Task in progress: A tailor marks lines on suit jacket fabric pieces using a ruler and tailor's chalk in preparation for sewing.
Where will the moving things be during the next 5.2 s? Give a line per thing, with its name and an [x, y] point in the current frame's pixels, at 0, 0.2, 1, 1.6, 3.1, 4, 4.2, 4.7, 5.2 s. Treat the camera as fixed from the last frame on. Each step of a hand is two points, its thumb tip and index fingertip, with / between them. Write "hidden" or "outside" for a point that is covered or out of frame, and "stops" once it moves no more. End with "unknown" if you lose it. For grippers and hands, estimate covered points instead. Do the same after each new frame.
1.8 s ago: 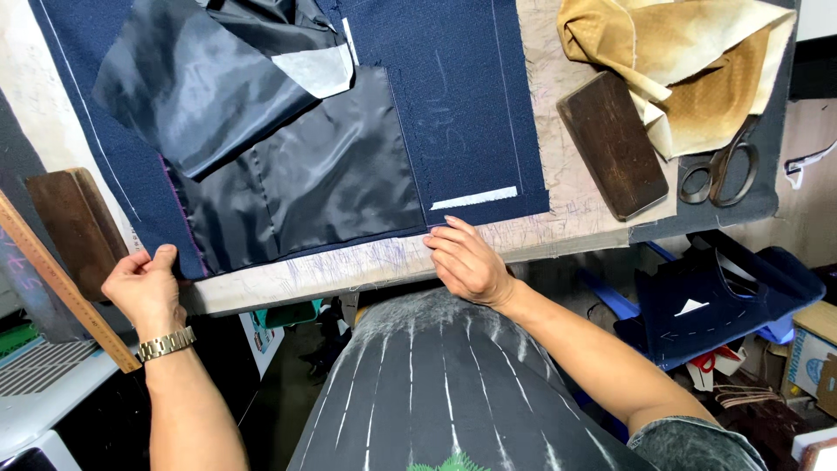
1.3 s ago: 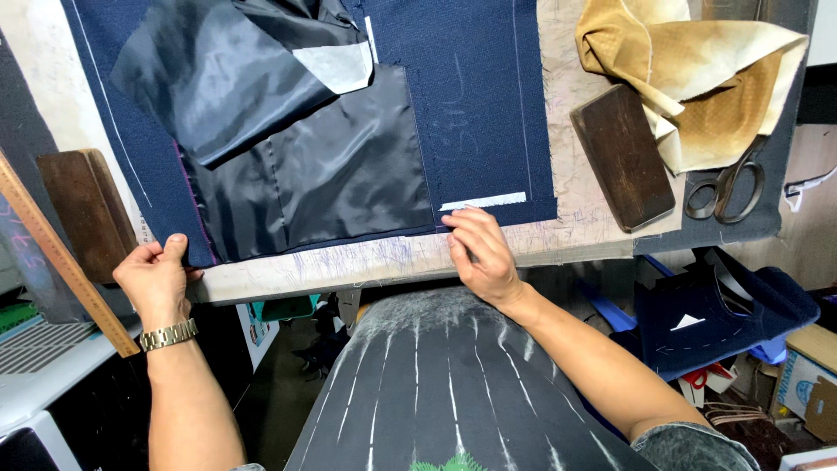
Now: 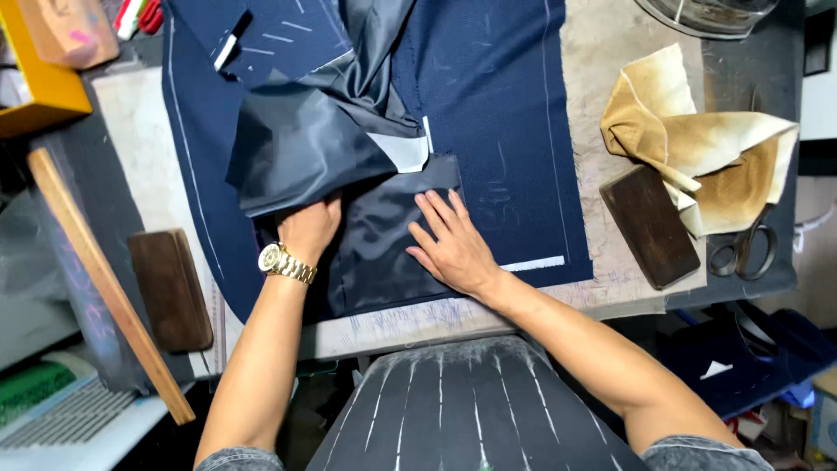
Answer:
navy jacket panel with satin lining: [379, 150] [373, 140] [370, 136] [379, 135] [379, 145] [384, 141] [384, 136] [381, 124] [378, 123]
left hand: [323, 186]/[317, 198] [316, 174]/[314, 179] [280, 159]/[264, 160] [313, 80]/[293, 92] [444, 240]/[424, 234] [501, 305]/[489, 308] [488, 290]/[483, 291] [417, 174]/[416, 137] [417, 186]/[417, 146]
right hand: [403, 243]/[410, 219] [395, 240]/[403, 212] [421, 157]/[419, 145] [393, 242]/[402, 225] [561, 178]/[582, 166] [528, 37]/[537, 22] [563, 27]/[576, 10] [478, 170]/[485, 140] [441, 210]/[445, 192]

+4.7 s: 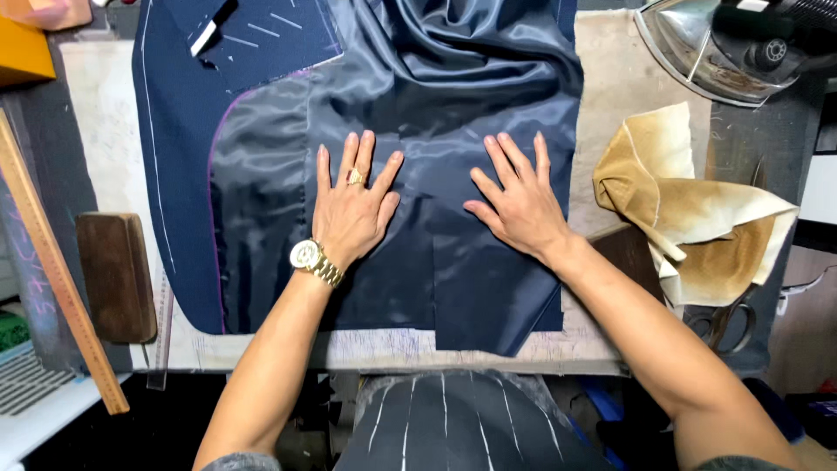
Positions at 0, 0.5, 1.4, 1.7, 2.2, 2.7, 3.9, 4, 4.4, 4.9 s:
navy jacket panel with satin lining: [366, 137] [363, 137] [363, 128] [366, 129] [364, 130] [371, 148] [374, 159] [375, 155] stops
left hand: [397, 197]/[402, 158] [395, 209]/[401, 168] [413, 196]/[423, 184] [419, 203]/[426, 195] [405, 197]/[423, 198] [419, 282]/[432, 275] [436, 215]/[445, 195] [436, 212]/[445, 192] [477, 188]/[497, 154] [461, 176]/[476, 147]
right hand: [461, 204]/[473, 173] [415, 241]/[422, 222] [443, 192]/[451, 189] [441, 196]/[448, 195] [445, 195]/[447, 202] [441, 284]/[448, 280] [531, 285]/[552, 279] [527, 287]/[570, 270] [503, 298]/[524, 284] [494, 299]/[510, 284]

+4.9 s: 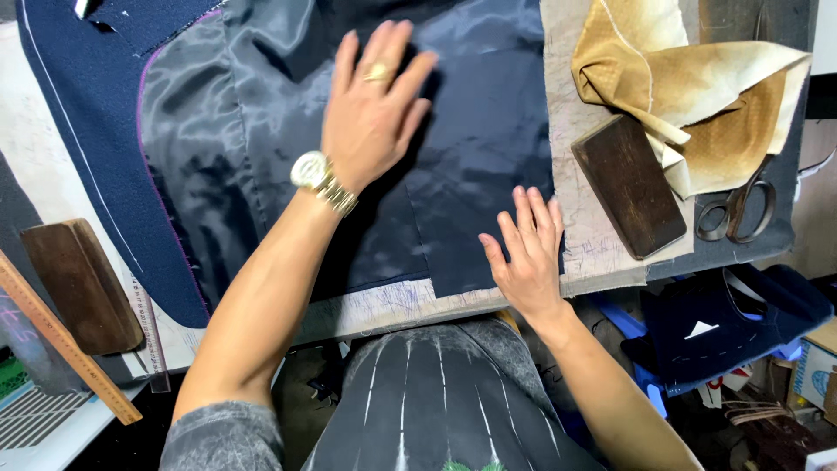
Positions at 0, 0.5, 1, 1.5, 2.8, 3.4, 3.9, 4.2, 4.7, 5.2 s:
dark wooden block: [629, 186] [629, 186] [629, 186] [629, 186] [629, 186] [629, 186] [629, 186] [629, 186] [624, 192] [490, 63]
left hand: [419, 102]/[427, 62] [410, 251]/[414, 241] [404, 239]/[409, 228] [375, 138]/[382, 129] [407, 259]/[416, 245] [401, 259]/[417, 245] stops
right hand: [483, 235]/[497, 215] [432, 238]/[437, 238] [431, 222]/[439, 222] [405, 132]/[412, 144] [433, 240]/[443, 242] [452, 221]/[466, 198] [453, 198]/[464, 180] [485, 100]/[497, 81] [592, 218]/[624, 191] [473, 112]/[490, 81]

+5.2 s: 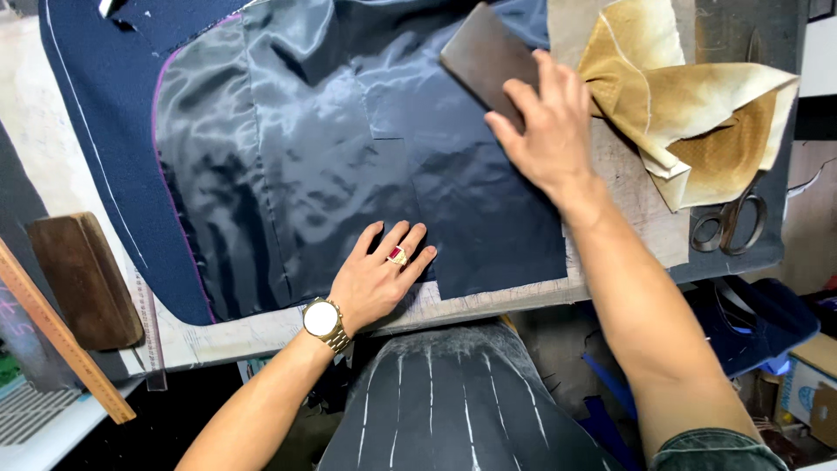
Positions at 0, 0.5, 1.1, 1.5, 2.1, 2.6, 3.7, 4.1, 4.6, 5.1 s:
dark wooden block: [507, 73] [528, 83] [528, 83] [528, 83] [528, 83] [528, 83] [523, 77] [520, 71] [516, 69] [529, 57]
left hand: [410, 260]/[428, 249] [418, 257]/[427, 246] [414, 260]/[423, 249] [400, 188]/[411, 174] [394, 152]/[399, 145] [418, 245]/[426, 232] [480, 273]/[490, 263] [534, 266]/[559, 250] [533, 266]/[560, 250] [530, 267]/[550, 251]
right hand: [490, 120]/[508, 91] [441, 240]/[445, 244] [443, 244]/[446, 255] [441, 176]/[443, 189] [423, 143]/[425, 156] [440, 231]/[445, 243] [510, 127]/[540, 102] [504, 111]/[524, 78] [502, 105]/[523, 75] [506, 103]/[531, 79]

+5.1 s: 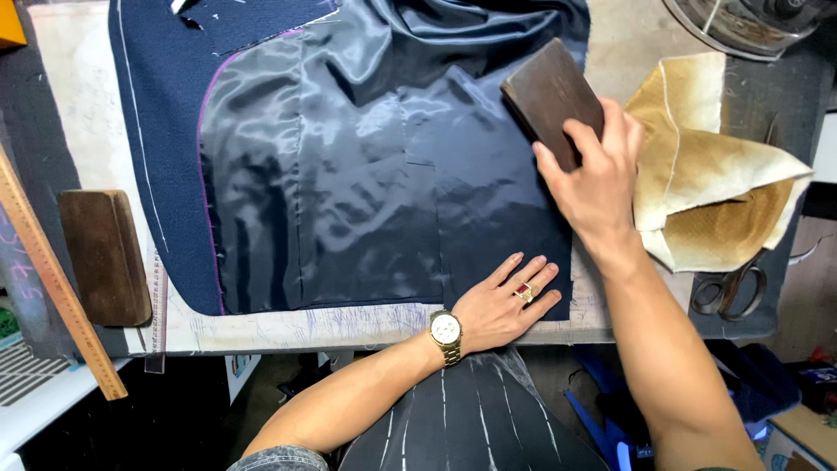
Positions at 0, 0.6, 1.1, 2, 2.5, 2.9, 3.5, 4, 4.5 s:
dark wooden block: [562, 109] [538, 124] [554, 139] stops
pink tailor's chalk: hidden hidden hidden hidden hidden outside [382, 112] [382, 112] [404, 127]
left hand: [537, 305]/[558, 292] [541, 304]/[558, 289] [420, 287]/[430, 270] outside outside outside [377, 107]/[379, 108] [382, 114]/[383, 111] [403, 133]/[408, 117]
right hand: [536, 148]/[563, 130] [519, 154]/[543, 133] [445, 216]/[450, 207] [403, 196]/[406, 188] [437, 192]/[434, 191] [498, 179]/[478, 185] [499, 173]/[475, 166] [498, 172]/[470, 156] [501, 170]/[471, 156]

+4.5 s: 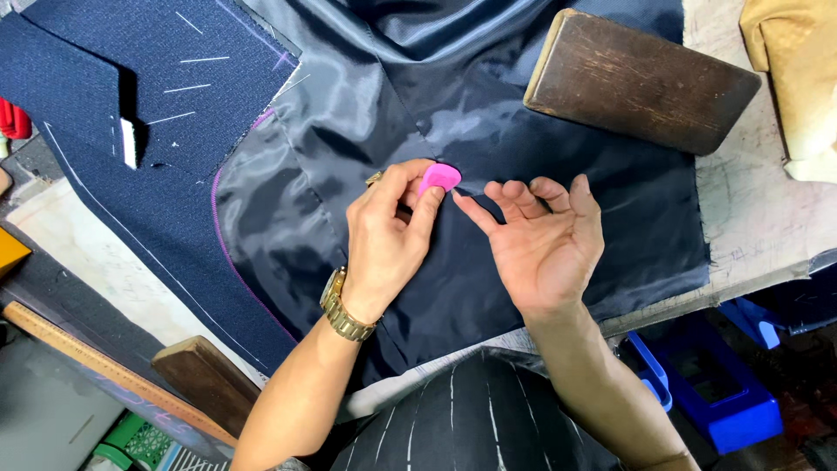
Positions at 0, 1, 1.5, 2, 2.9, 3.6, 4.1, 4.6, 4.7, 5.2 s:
pink tailor's chalk: [439, 179] [445, 176] [387, 264] [397, 402] [499, 289] [545, 204] [565, 186] [560, 203] stops
clear plastic ruler: [283, 407] [283, 407] [283, 407] [283, 407] hidden [411, 184] stops
left hand: [441, 186]/[439, 166] [446, 181]/[446, 163] [384, 273]/[378, 259] [311, 437]/[297, 432] [291, 445]/[271, 432] [408, 193]/[434, 175] [416, 191]/[439, 178] [410, 184]/[444, 175] [406, 178]/[449, 173] [406, 179]/[451, 174]
right hand: [584, 183]/[539, 184] [583, 184]/[540, 184] [450, 244]/[457, 225] [391, 403]/[385, 404] [495, 297]/[492, 281] [533, 205]/[536, 203] [548, 188]/[554, 186] [549, 203]/[548, 192] [552, 202]/[548, 190] [554, 204]/[553, 197]

